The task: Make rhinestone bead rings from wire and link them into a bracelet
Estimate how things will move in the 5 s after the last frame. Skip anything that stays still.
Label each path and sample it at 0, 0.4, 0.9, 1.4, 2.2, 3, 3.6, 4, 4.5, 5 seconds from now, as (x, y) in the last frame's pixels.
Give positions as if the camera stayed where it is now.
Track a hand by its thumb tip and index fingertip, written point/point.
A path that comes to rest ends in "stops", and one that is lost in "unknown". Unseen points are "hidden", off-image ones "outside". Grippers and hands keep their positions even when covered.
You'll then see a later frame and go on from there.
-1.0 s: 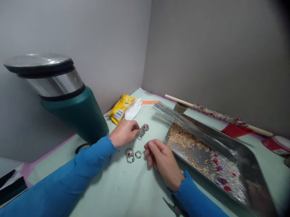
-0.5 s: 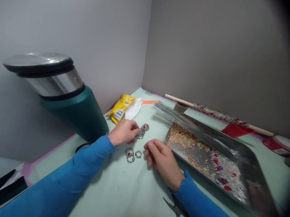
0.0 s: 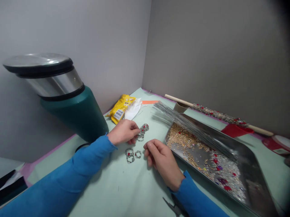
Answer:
silver beaded wire ring: (138, 154) (138, 154) (138, 154) (138, 154) (137, 156) (148, 143) (147, 144) (138, 134) stops
left hand: (141, 132)/(139, 135) (146, 136)/(144, 139) (143, 134)/(143, 135) (140, 131)/(140, 132) (141, 132)/(140, 134) (149, 145)/(146, 145) (146, 142)/(145, 142) (137, 132)/(137, 135) (139, 134)/(138, 137) (139, 135)/(139, 135)
right hand: (148, 142)/(145, 149) (149, 141)/(147, 146) (149, 141)/(147, 145) (147, 142)/(146, 145) (141, 153)/(138, 157) (148, 144)/(149, 146) (149, 142)/(149, 145) (147, 145)/(146, 144) (146, 145)/(145, 145) (145, 149)/(144, 138)

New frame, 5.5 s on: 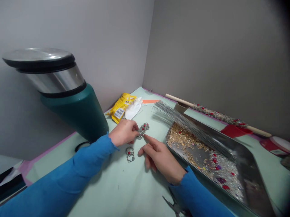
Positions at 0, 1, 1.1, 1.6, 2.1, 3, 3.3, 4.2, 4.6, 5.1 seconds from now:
wire ring with red rhinestone: (130, 157) (131, 157) (132, 158) (146, 144) (138, 134) (139, 138) stops
left hand: (140, 134)/(139, 133) (141, 129)/(140, 132) (142, 129)/(140, 132) (146, 144)/(145, 143) (138, 132)/(138, 134) (137, 137)/(137, 138) (137, 137)/(137, 139) (139, 132)/(135, 139) (139, 132)/(136, 138) (139, 132)/(137, 136)
right hand: (144, 146)/(141, 135) (136, 158)/(132, 157) (138, 156)/(135, 158) (148, 144)/(148, 146) (148, 145)/(148, 142) (146, 148)/(141, 147) (146, 149)/(140, 150) (145, 148)/(141, 136) stops

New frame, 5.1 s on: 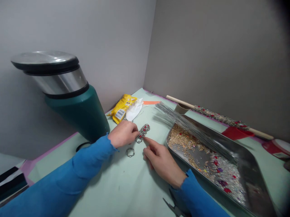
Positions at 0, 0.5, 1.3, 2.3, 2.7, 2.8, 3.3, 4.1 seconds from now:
silver beaded wire ring: (130, 153) (130, 153) (130, 153) (130, 153) (130, 153) (130, 153) (130, 152) (146, 142)
left hand: (140, 133)/(137, 137) (139, 132)/(135, 138) (137, 138)/(136, 139) (138, 134)/(140, 131) (138, 136)/(139, 132) (138, 137)/(140, 132) (143, 134)/(138, 132) (147, 140)/(144, 141)
right hand: (146, 150)/(140, 138) (146, 149)/(142, 136) (146, 150)/(140, 141) (146, 149)/(140, 139) (146, 149)/(142, 142) (147, 149)/(142, 144) (134, 157)/(131, 150) (151, 139)/(148, 150)

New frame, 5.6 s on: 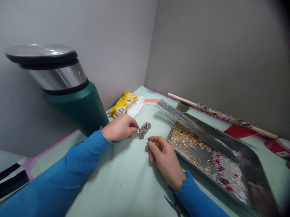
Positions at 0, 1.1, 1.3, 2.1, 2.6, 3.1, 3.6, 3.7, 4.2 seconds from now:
right hand: (149, 142)/(148, 140) (146, 147)/(140, 137) (146, 147)/(140, 139) (147, 146)/(142, 134) (146, 146)/(141, 137) stops

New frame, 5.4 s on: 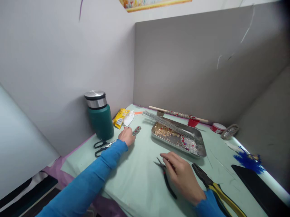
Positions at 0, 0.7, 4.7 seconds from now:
right hand: (166, 160)/(159, 157) (170, 175)/(163, 168) (174, 164)/(177, 157)

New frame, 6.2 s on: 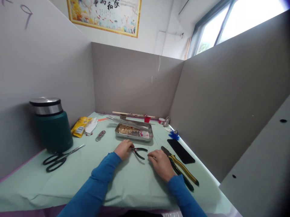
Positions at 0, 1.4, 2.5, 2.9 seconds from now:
left hand: (130, 148)/(134, 148) (125, 138)/(128, 137) (128, 129)/(129, 127) (128, 129)/(128, 129)
right hand: (151, 156)/(149, 157) (138, 152)/(142, 148) (137, 126)/(137, 123) (132, 126)/(132, 124)

